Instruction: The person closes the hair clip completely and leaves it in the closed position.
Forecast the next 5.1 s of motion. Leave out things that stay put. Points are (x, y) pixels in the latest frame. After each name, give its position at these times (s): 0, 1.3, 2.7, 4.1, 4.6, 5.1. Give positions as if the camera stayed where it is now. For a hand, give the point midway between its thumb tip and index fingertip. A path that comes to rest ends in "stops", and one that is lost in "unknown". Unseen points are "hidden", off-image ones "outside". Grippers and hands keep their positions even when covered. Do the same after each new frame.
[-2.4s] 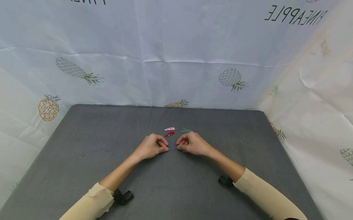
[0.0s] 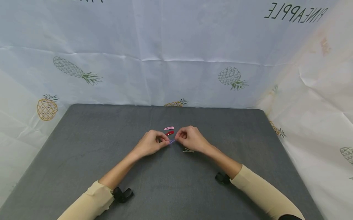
purple hair clip: (172, 142) (170, 136) (170, 134) (170, 136) stops
left hand: (168, 145) (165, 137) (165, 136) (164, 140) stops

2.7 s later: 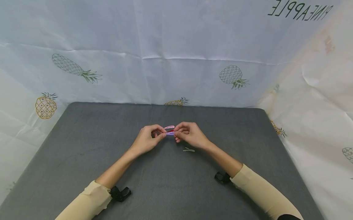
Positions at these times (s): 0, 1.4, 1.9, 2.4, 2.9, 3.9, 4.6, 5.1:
purple hair clip: (170, 133) (171, 136) (171, 137) (171, 138) stops
left hand: (166, 136) (164, 140) (164, 140) stops
right hand: (174, 134) (174, 136) (174, 138) (175, 140) stops

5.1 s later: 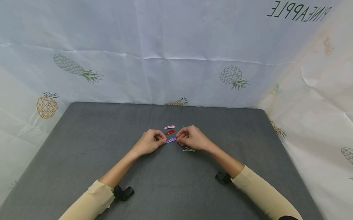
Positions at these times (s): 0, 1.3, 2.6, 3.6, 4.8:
left hand: (165, 143) (170, 136) (177, 129) (182, 128) (183, 130)
right hand: (176, 140) (187, 130) (190, 130) stops

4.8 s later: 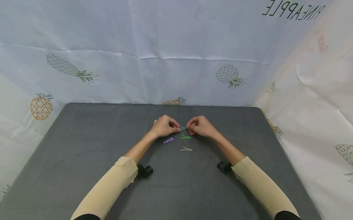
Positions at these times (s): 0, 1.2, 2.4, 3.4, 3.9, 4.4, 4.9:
light blue hair clip: (184, 128) (180, 123) stops
left hand: (180, 129) (177, 125) stops
right hand: (187, 128) (184, 123) (184, 122) (184, 122) (184, 123) stops

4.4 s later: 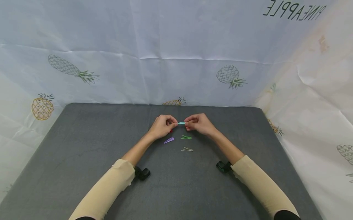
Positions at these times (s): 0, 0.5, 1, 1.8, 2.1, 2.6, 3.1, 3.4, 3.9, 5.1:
left hand: (177, 124) (178, 125) (177, 126) (176, 127) (176, 127) (176, 127) (176, 127) (176, 127) (176, 126) (179, 132)

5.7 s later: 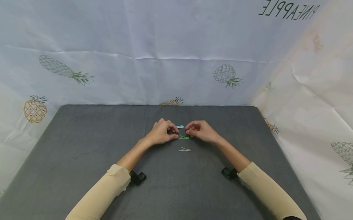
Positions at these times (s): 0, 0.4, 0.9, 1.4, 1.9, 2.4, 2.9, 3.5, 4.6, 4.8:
green hair clip: (184, 137) (184, 137) (184, 137) (184, 137) (184, 138) (184, 138) (183, 138) (183, 136) (183, 131) (183, 130)
right hand: (186, 131) (187, 134) (187, 136) (188, 138) (188, 140) (188, 140) (188, 140) (187, 138) (187, 132) (187, 131)

